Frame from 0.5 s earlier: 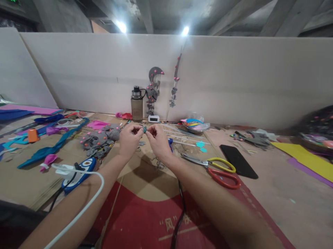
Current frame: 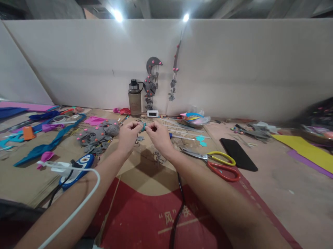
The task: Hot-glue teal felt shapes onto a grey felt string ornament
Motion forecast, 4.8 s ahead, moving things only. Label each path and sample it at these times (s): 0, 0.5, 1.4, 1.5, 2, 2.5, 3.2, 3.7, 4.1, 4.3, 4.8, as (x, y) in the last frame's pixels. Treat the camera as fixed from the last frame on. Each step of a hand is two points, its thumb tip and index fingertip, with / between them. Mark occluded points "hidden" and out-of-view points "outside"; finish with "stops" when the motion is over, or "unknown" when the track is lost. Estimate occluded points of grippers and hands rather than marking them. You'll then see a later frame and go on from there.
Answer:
string ornament with teal felt shape: (144, 127) (145, 128) (146, 129) (148, 129) (148, 131) (147, 133) (145, 137) stops
left hand: (143, 125)/(142, 127) (145, 127)/(143, 128) (147, 127)/(145, 129) (147, 127)/(146, 129) (150, 128)/(148, 129) (148, 130)/(147, 133) unknown
right hand: (147, 127)/(147, 131) (148, 127)/(150, 130) (149, 127)/(150, 128) (150, 127)/(151, 129) (150, 129)/(151, 131) (149, 133)/(150, 133) (147, 137)/(150, 138) (147, 137)/(148, 138) stops

